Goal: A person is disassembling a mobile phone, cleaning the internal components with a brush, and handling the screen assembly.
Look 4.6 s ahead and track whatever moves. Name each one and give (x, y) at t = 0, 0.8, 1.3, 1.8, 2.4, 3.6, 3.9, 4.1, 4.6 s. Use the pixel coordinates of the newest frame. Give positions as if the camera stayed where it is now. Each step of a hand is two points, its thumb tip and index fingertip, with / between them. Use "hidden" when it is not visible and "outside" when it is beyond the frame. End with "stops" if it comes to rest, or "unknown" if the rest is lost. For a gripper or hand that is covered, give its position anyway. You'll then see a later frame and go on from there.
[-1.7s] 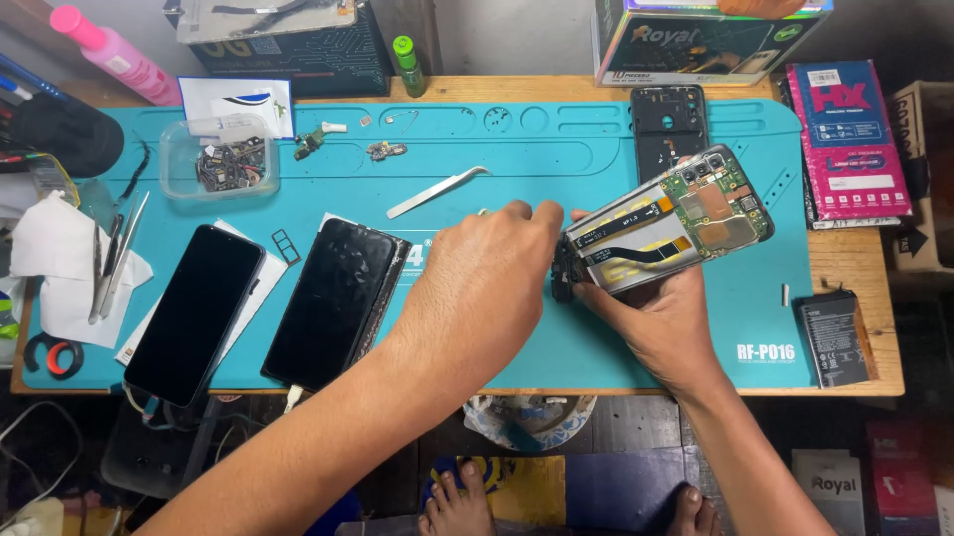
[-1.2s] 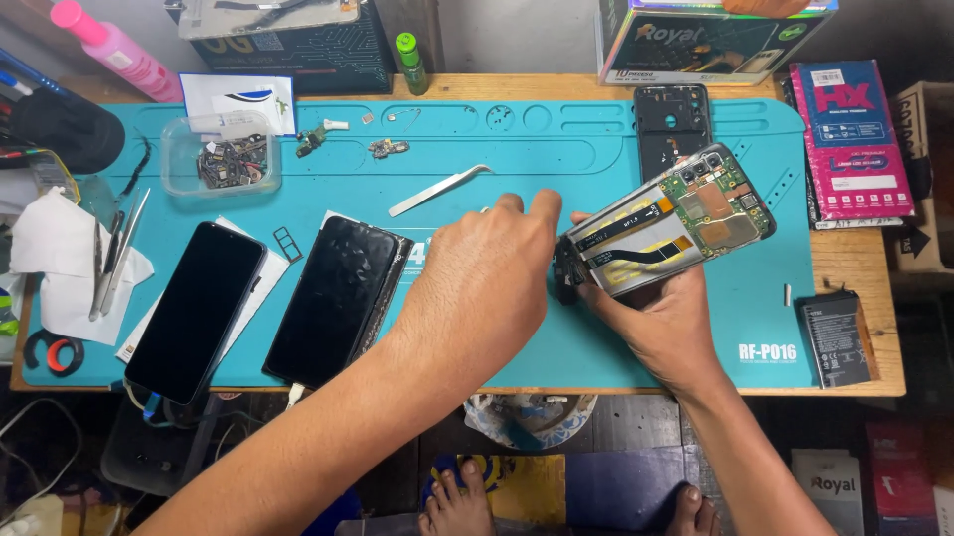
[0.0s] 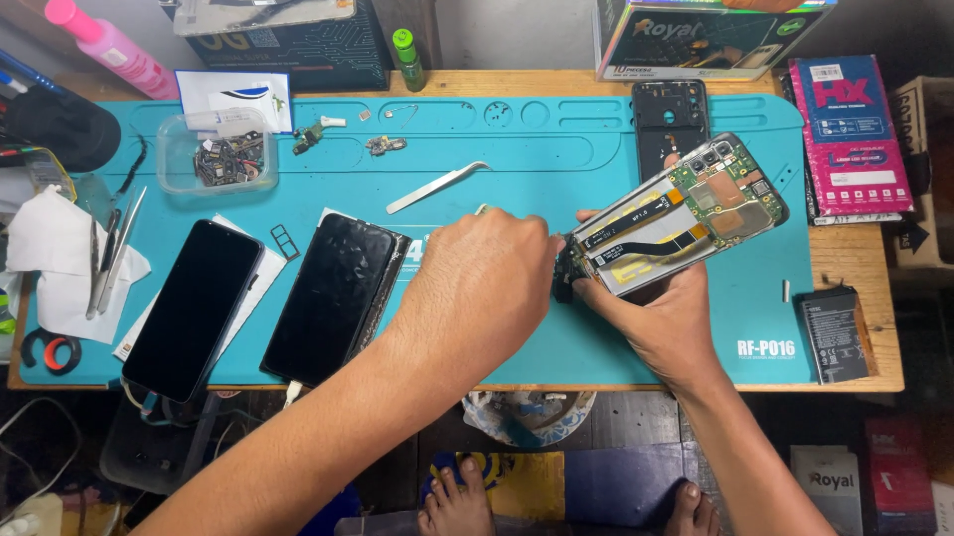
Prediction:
small black plastic speaker cover: (563, 272) (555, 262) (511, 253) (500, 254) (484, 255) (439, 204) stops
metal precision screwdriver: hidden (532, 218) (498, 232) (515, 264) (456, 220) (501, 299) (509, 307) (487, 276) (493, 92)
left hand: (551, 239)/(514, 280) (544, 239)/(551, 225) (507, 258)/(523, 232) (490, 269)/(508, 264) (482, 218)/(476, 240) (484, 317)/(497, 308) (486, 317)/(491, 309) (477, 287)/(484, 286) (484, 110)/(483, 101)
right hand: (577, 278)/(591, 223) (575, 279)/(619, 202) (581, 279)/(626, 213) (579, 279)/(625, 206) (602, 260)/(626, 202) (621, 254)/(636, 202) (626, 254)/(636, 203) (628, 248)/(635, 197) (652, 238)/(633, 203)

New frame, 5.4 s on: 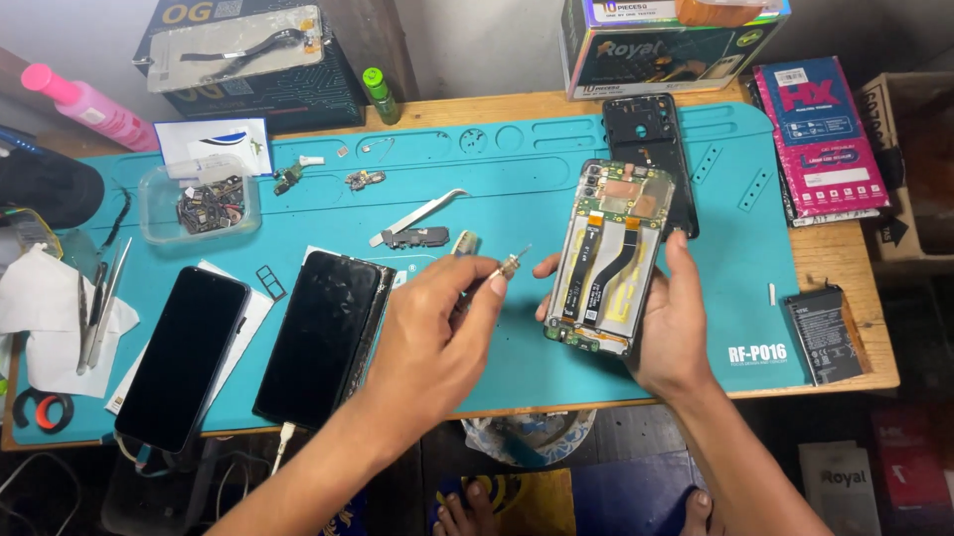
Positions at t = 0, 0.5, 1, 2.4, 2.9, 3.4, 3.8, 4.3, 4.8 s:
opened phone with exposed circuit board: (610, 256) (624, 252) (602, 264) (608, 264) (604, 262) (600, 248) (560, 239) (550, 333) (544, 269)
metal precision screwdriver: (489, 281) (389, 251) (415, 185) (395, 204) stops
left hand: (494, 277)/(507, 287) (387, 269)/(394, 238) (400, 207)/(409, 185) (585, 350)/(587, 343) (549, 336)/(545, 325) (542, 324)/(533, 302) (482, 289)/(458, 244) (472, 271)/(484, 255) (464, 281)/(448, 240)
right hand: (680, 231)/(562, 235) (685, 244)/(586, 227) (687, 245)/(563, 244) (681, 245)/(572, 236) (663, 247)/(577, 224) (652, 239)/(589, 212) (677, 235)/(638, 241) (598, 280)/(513, 300) (619, 292)/(587, 241)

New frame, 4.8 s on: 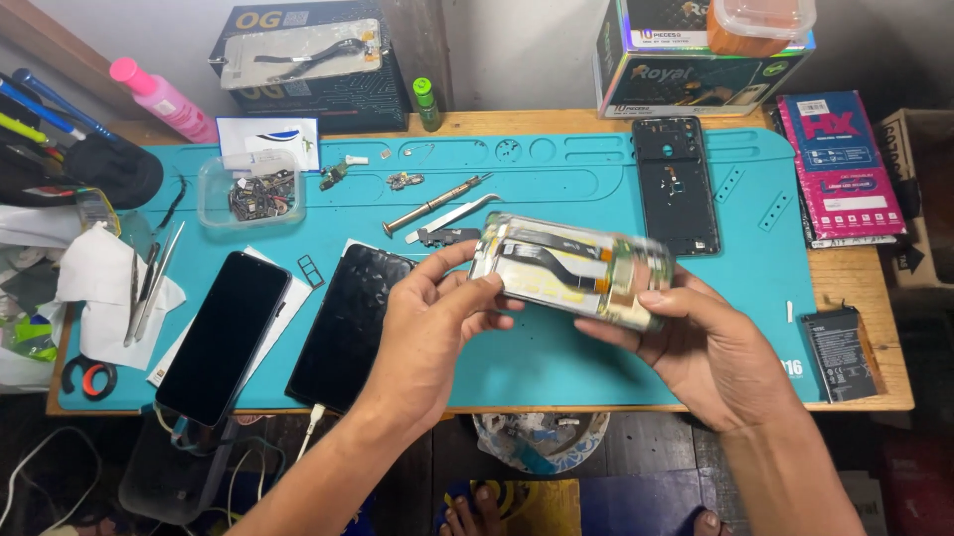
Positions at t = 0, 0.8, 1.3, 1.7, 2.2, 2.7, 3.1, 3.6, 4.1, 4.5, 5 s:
opened phone with exposed circuit board: (572, 272) (545, 325) stops
left hand: (498, 279)/(481, 242) (551, 294)/(525, 288) (554, 297)/(524, 291) (555, 298)/(524, 297) stops
right hand: (644, 297)/(613, 249) (588, 315)/(570, 252) (590, 305)/(573, 263) (593, 306)/(581, 264) (592, 306)/(579, 263) (593, 307)/(579, 264) (590, 306)/(575, 266) (592, 309)/(581, 267) stops

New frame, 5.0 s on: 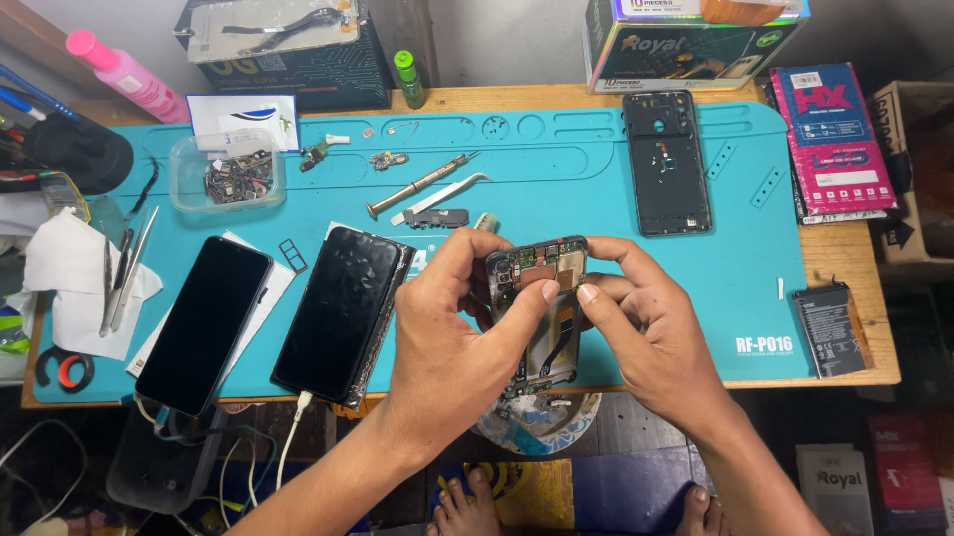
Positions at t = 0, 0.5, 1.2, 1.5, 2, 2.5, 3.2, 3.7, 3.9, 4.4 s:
opened phone with exposed circuit board: (538, 313) (539, 313) (568, 305) (591, 361) (613, 299) (629, 298) (632, 306) (634, 309) (625, 314) (623, 314)
long straight metal tweezers: (134, 268) (134, 268) (134, 268) (134, 268) (134, 268) (137, 233) (235, 278) (557, 288) (572, 273) (559, 271)
left hand: (548, 280)/(517, 280) (549, 279)/(519, 282) (512, 259)/(526, 278) (552, 274)/(554, 318) (338, 217)/(346, 233) (143, 249)/(143, 242) (233, 214)/(244, 216) (566, 291)/(559, 289) (574, 285)/(566, 278) (563, 274)/(565, 267)
right hand: (586, 288)/(575, 251) (585, 285)/(573, 251) (647, 231)/(568, 270) (604, 299)/(532, 318) (652, 261)/(579, 241) (608, 229)/(544, 222) (671, 269)/(578, 238) (687, 262)/(610, 215) (676, 250)/(598, 222) (677, 259)/(595, 222)

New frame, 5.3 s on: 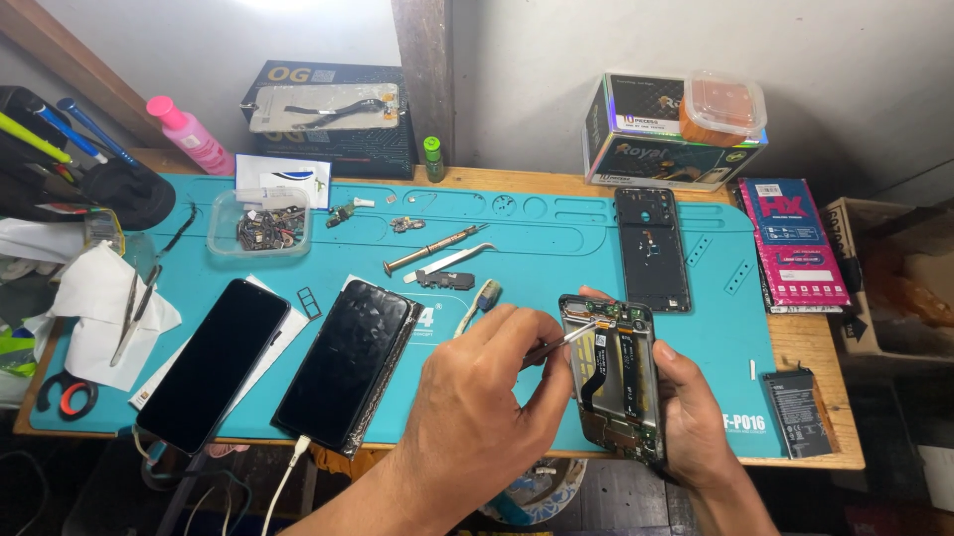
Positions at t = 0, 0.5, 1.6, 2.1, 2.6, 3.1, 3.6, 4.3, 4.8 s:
opened phone with exposed circuit board: (611, 380) (607, 382) (619, 393) (617, 392) (619, 395) (617, 388) (621, 388) (603, 355) (588, 335)
long straight metal tweezers: (560, 341) (562, 347) (572, 357) (570, 362) (588, 355) (566, 353) (566, 354) (549, 340) (539, 341)
left hand: (562, 349)/(554, 350) (562, 350)/(558, 352) (573, 365)/(569, 361) (582, 364)/(579, 365) (576, 362)/(572, 370) (574, 354)/(576, 352) (573, 353)/(574, 358) (565, 345)/(570, 348) (563, 344)/(567, 348)
right hand: (655, 336)/(591, 295) (650, 336)/(580, 301) (644, 344)/(572, 302) (652, 343)/(567, 308) (645, 343)/(571, 309) (648, 336)/(570, 298) (645, 333)/(571, 309) (599, 375)/(595, 276) (567, 385)/(599, 277)

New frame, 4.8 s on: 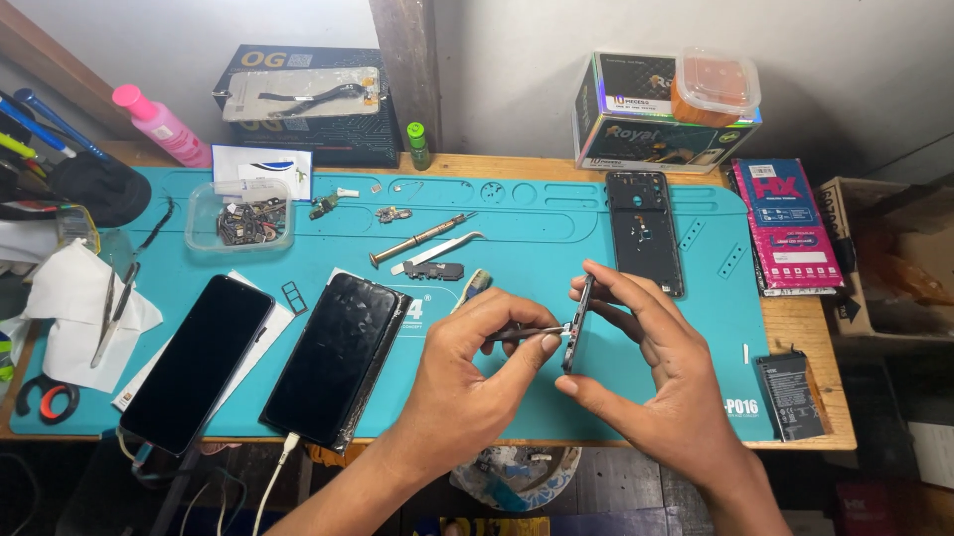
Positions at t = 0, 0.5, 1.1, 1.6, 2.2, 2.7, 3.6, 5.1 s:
opened phone with exposed circuit board: (578, 325) (592, 333) (583, 333) (579, 335) (626, 306) (616, 304) (613, 311) (602, 353)
long straight metal tweezers: (528, 332) (498, 371) (496, 368) (480, 344) (482, 356) (483, 366) (473, 404) (131, 315)
left hand: (552, 335)/(557, 339) (538, 357)/(553, 350) (529, 360)/(539, 352) (517, 328)/(520, 317) (567, 383)/(572, 368) (539, 349)/(542, 341) (532, 359)/(535, 366) (582, 395)/(570, 324)
right hand: (557, 376)/(589, 265) (559, 361)/(591, 267) (547, 367)/(575, 273) (586, 331)/(577, 304) (660, 290)/(659, 270) (658, 295)/(680, 299) (635, 301)/(610, 270) (631, 299)/(595, 319)

